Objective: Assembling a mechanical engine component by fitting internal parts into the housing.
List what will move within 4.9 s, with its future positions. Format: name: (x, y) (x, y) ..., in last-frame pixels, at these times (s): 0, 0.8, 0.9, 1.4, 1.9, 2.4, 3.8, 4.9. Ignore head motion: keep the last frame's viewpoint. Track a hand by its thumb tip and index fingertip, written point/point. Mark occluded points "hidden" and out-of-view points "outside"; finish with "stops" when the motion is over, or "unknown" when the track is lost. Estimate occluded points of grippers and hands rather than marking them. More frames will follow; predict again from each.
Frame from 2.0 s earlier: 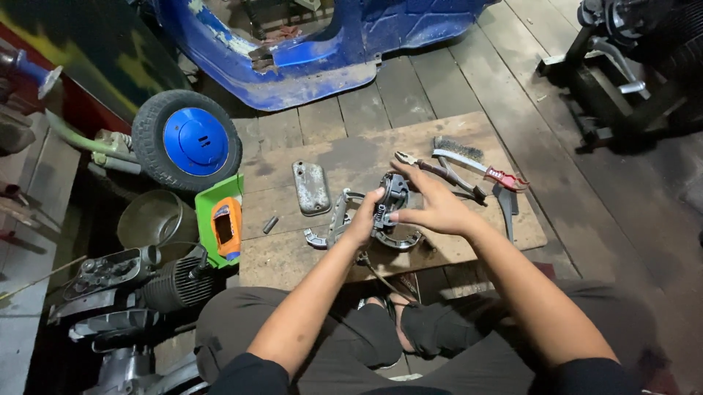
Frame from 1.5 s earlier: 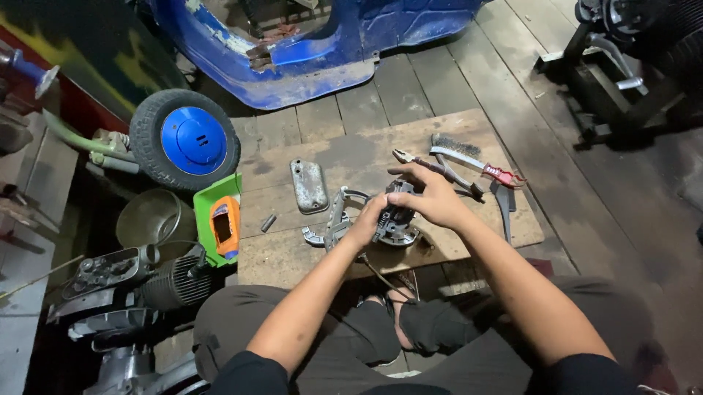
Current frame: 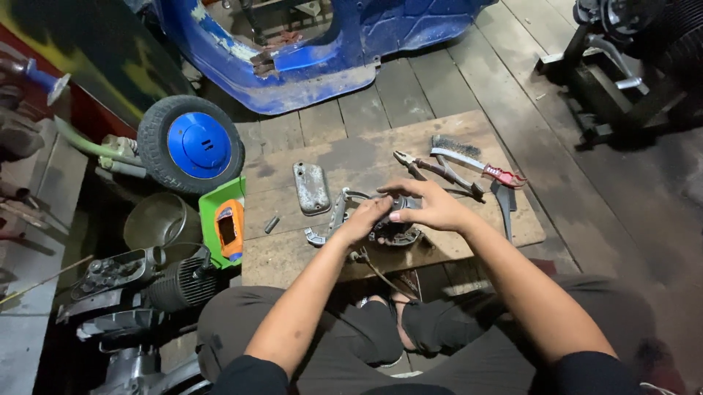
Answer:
grey metal engine component housing: (393, 217) (369, 214) (370, 212) (374, 219) (379, 220) (382, 222) (387, 225) (387, 225)
left hand: (391, 198)/(399, 208) (368, 196)/(369, 204) (371, 198)/(370, 205) (361, 205)/(374, 212) (368, 208)/(383, 216) (371, 212)/(387, 217) (388, 219)/(390, 212) (388, 222)/(390, 217)
right hand: (391, 219)/(383, 191) (400, 224)/(400, 203) (398, 223)/(399, 210) (406, 208)/(405, 201) (401, 227)/(406, 217) (390, 221)/(388, 218) (402, 234)/(403, 230) (399, 230)/(399, 227)

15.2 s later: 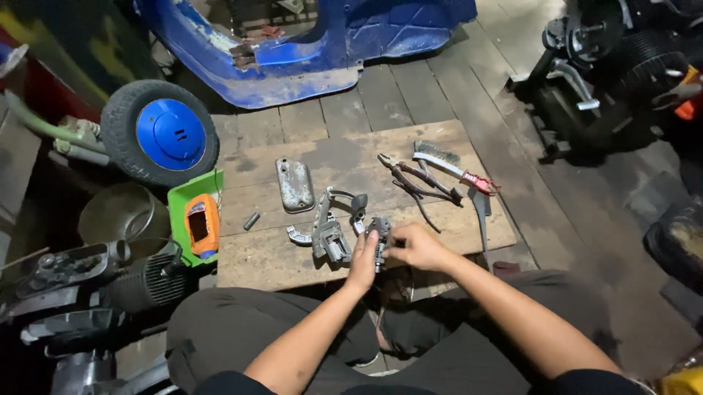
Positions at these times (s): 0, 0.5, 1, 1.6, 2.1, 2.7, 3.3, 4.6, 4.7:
right hand: (387, 253)/(390, 248) (392, 245)/(401, 247) (389, 240)/(401, 244) (391, 238)/(402, 240) (391, 237)/(406, 244) (390, 244)/(399, 246) (389, 237)/(399, 239) stops

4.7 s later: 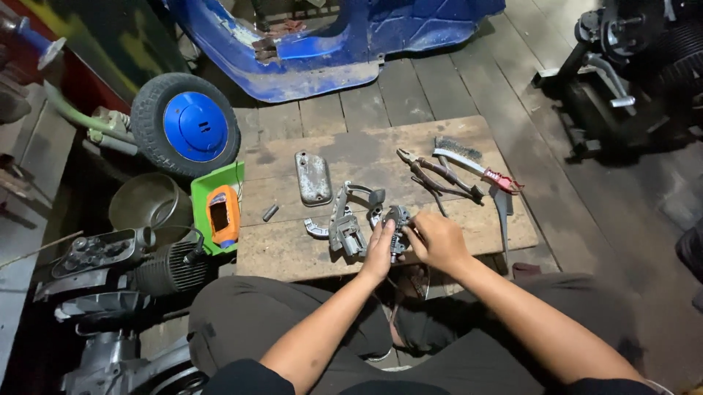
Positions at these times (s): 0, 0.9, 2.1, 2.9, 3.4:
right hand: (408, 230)/(416, 232) (399, 240)/(400, 232) (400, 239)/(407, 234) stops

